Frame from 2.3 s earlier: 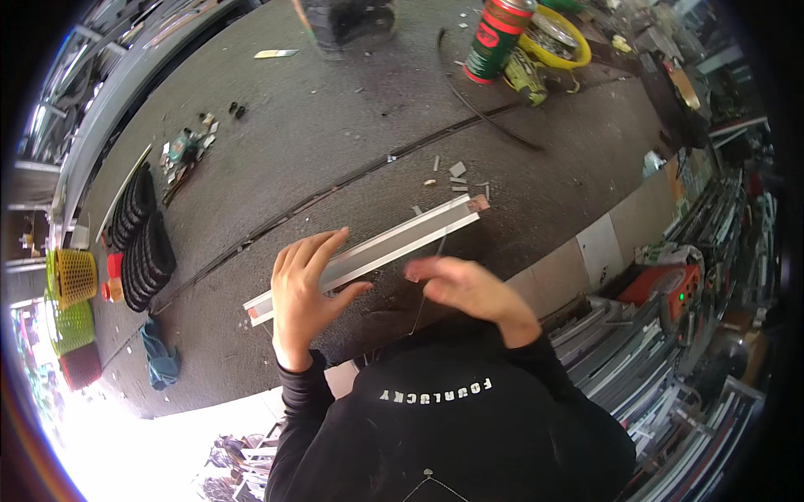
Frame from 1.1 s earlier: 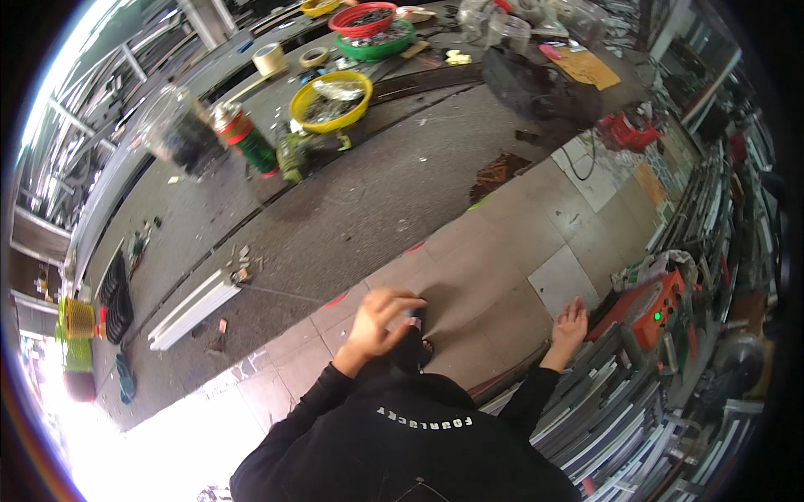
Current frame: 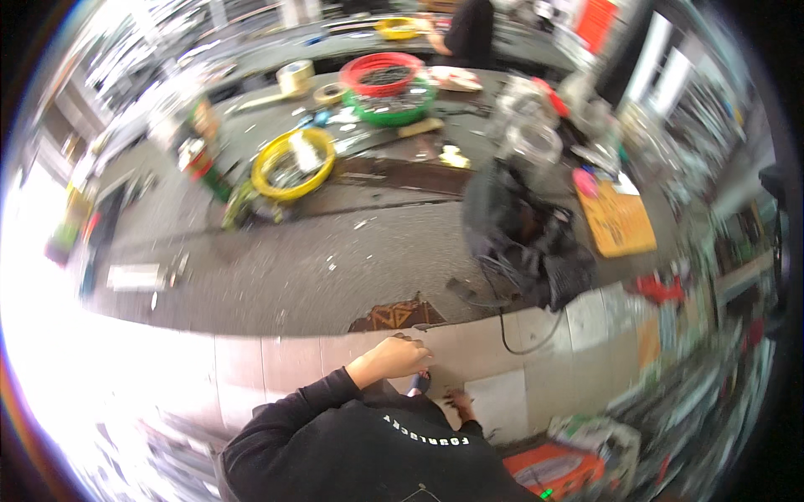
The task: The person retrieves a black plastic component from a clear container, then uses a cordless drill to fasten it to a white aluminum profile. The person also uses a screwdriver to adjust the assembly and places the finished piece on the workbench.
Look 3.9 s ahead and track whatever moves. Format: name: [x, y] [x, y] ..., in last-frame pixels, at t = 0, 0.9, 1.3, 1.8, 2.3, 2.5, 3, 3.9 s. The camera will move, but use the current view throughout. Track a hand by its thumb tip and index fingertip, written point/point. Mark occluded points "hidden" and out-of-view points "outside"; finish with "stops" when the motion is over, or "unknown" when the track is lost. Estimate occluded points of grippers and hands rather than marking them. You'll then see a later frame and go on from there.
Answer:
clear plastic jar of black parts: [182, 122] [182, 122] [182, 122] [182, 122] [155, 149] [150, 174] [150, 184] [146, 189]
left hand: [424, 369]/[428, 356] [290, 420]/[280, 411] [229, 439]/[226, 436] [143, 396]/[142, 392] [86, 295]/[89, 293] [100, 259]/[100, 247] [134, 195]/[135, 174] [138, 196]/[138, 175]
right hand: [451, 389]/[444, 390] [369, 370]/[373, 371] [258, 379]/[266, 376] [125, 199]/[131, 194] [155, 177]/[156, 175] [147, 206]/[148, 205] [146, 232]/[148, 228] [139, 228]/[135, 213]

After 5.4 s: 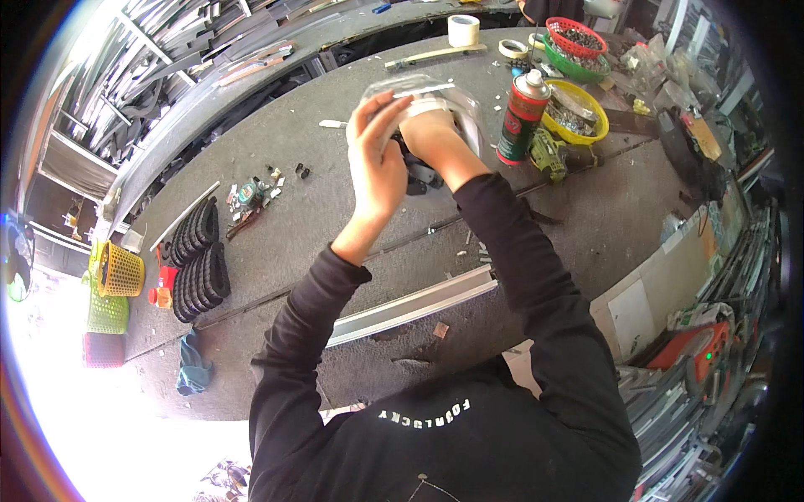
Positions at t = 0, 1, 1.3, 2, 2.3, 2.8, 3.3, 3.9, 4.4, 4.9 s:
clear plastic jar of black parts: [423, 133] [431, 145] [435, 155] [382, 117] [363, 125] [366, 129] [420, 162] [443, 172] [454, 179] [457, 181]
black plastic end cap: hidden hidden hidden [524, 209] [527, 221] [510, 230] [512, 217] stops
left hand: [383, 147]/[409, 101] [377, 146]/[398, 100] [391, 163]/[428, 121] [329, 97]/[329, 43] [314, 69]/[312, 51] [344, 106]/[312, 87] [435, 243]/[406, 234] [473, 256]/[455, 216] [496, 266]/[502, 252] [485, 253]/[495, 248]
right hand: [409, 124]/[402, 113] [408, 113]/[408, 106] [418, 120]/[419, 119] [485, 228]/[537, 202] [491, 259]/[537, 240] [489, 254]/[525, 239] [556, 203]/[575, 155] [443, 159]/[432, 137] [431, 154]/[422, 139] [432, 148]/[426, 143]

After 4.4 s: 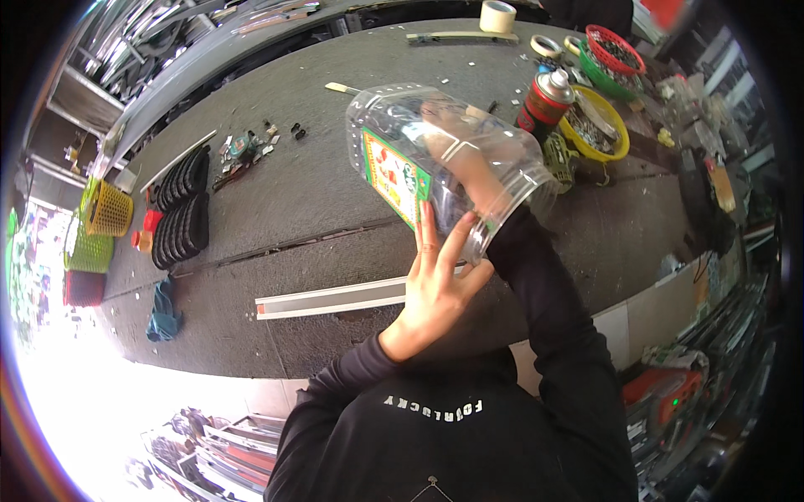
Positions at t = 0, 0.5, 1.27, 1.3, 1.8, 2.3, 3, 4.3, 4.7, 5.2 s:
clear plastic jar of black parts: [446, 169] [442, 170] [360, 146] [359, 143] [360, 138] [366, 114] [387, 129] [406, 142] [403, 135] [395, 111]
green cordless drill: [563, 163] [563, 163] [555, 162] [554, 161] [551, 166] [633, 257] [581, 246] [614, 270] [617, 264] [613, 228]
left hand: [476, 270]/[484, 257] [466, 254]/[477, 251] [290, 151]/[288, 124] [283, 141]/[281, 110] [281, 105]/[283, 75] [319, 71]/[327, 45] [336, 74]/[377, 43] [353, 88]/[405, 56] [357, 76]/[403, 46] [322, 100]/[344, 38]
right hand: [432, 137]/[426, 119] [433, 130]/[427, 124] [575, 165]/[568, 140] [572, 164]/[566, 139] [570, 188]/[569, 149] [621, 297]/[601, 251] [582, 276]/[531, 267] [582, 316]/[583, 298] [598, 295]/[589, 281] [603, 246]/[610, 227]

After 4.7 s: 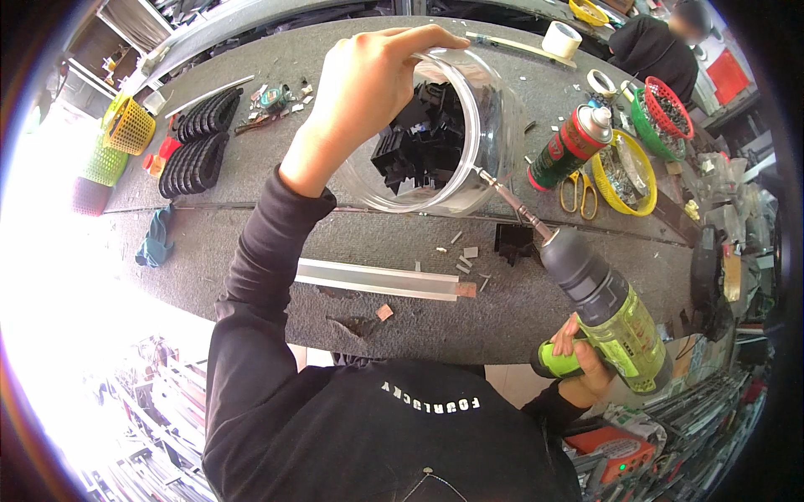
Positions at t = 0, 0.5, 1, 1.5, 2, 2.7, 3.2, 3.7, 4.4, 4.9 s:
clear plastic jar of black parts: [430, 129] [431, 105] [469, 138] [475, 167] [479, 181] [478, 174] [462, 156] [445, 153] [389, 79] [397, 82]
green cordless drill: [607, 320] [614, 282] [589, 271] stops
black plastic end cap: hidden hidden hidden hidden hidden hidden hidden [457, 162] [599, 247] [480, 297]
left hand: [400, 59]/[454, 41] [357, 74]/[396, 17] [399, 110]/[456, 58] [461, 230]/[528, 182] [515, 277]/[553, 256] [513, 268]/[546, 239] [440, 222]/[448, 164] [380, 181]/[337, 96] [348, 9]/[352, 14] [481, 322]/[512, 266]
right hand: [578, 346]/[573, 329] [599, 296]/[611, 280] [617, 226]/[614, 211] [466, 181]/[454, 142] [465, 174]/[456, 138] [457, 167]/[454, 128] [457, 170]/[459, 130] [478, 189]/[479, 149] [600, 275]/[634, 248] [496, 313]/[519, 276]

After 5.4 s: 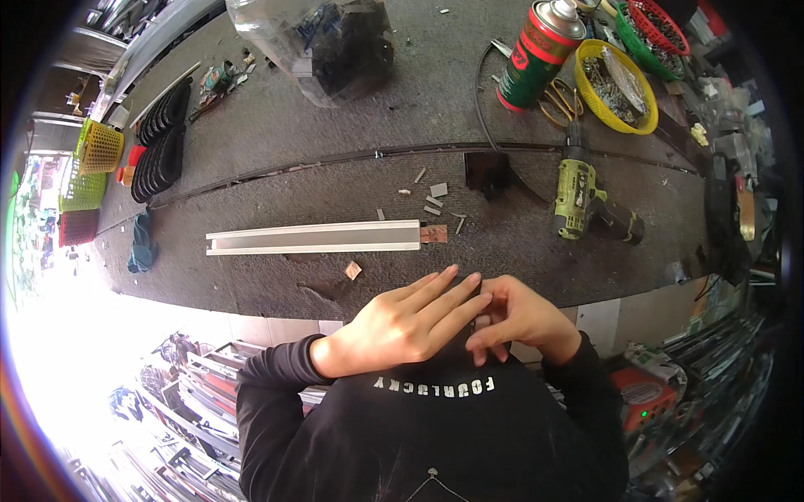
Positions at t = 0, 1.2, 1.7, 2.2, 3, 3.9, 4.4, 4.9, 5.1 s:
black plastic end cap: [477, 321] [373, 192] [381, 180] [472, 212] [735, 326] hidden hidden hidden hidden
small black plastic insert: hidden [525, 242] [526, 224] [526, 224] hidden hidden hidden hidden hidden
left hand: [449, 322]/[482, 287] [373, 206]/[389, 164] [385, 192]/[403, 154] [463, 237]/[488, 194] [735, 326]/[739, 317] [763, 308]/[764, 304] [775, 287]/[775, 285] [775, 301]/[774, 300] [775, 293]/[775, 292]
right hand: [463, 342]/[450, 324] [508, 257]/[516, 229] [533, 284]/[550, 272] [562, 359]/[569, 354] [643, 363]/[640, 360] [728, 335]/[726, 336] [750, 307]/[752, 308] [763, 310]/[764, 309] [764, 303]/[765, 304]

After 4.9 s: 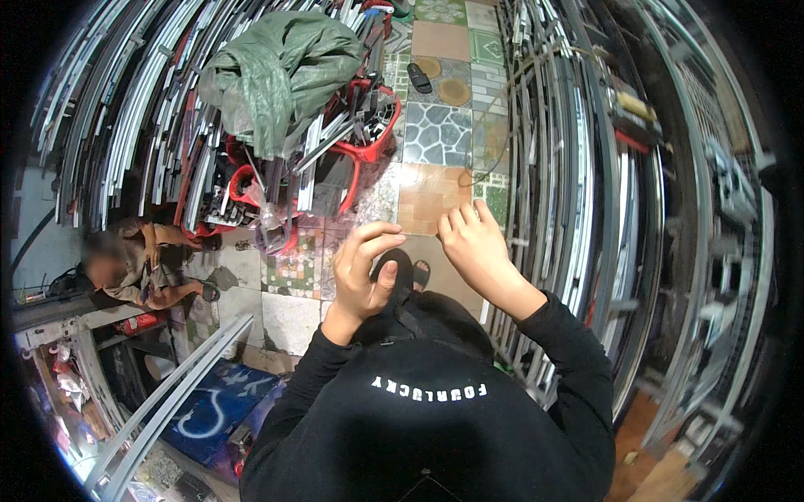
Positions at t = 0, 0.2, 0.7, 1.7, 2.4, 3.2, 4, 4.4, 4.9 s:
left hand: [398, 258]/[396, 236] [397, 117]/[394, 107] outside outside outside outside outside outside outside
right hand: [452, 237]/[453, 224] [451, 137]/[458, 127] outside outside outside outside outside outside outside

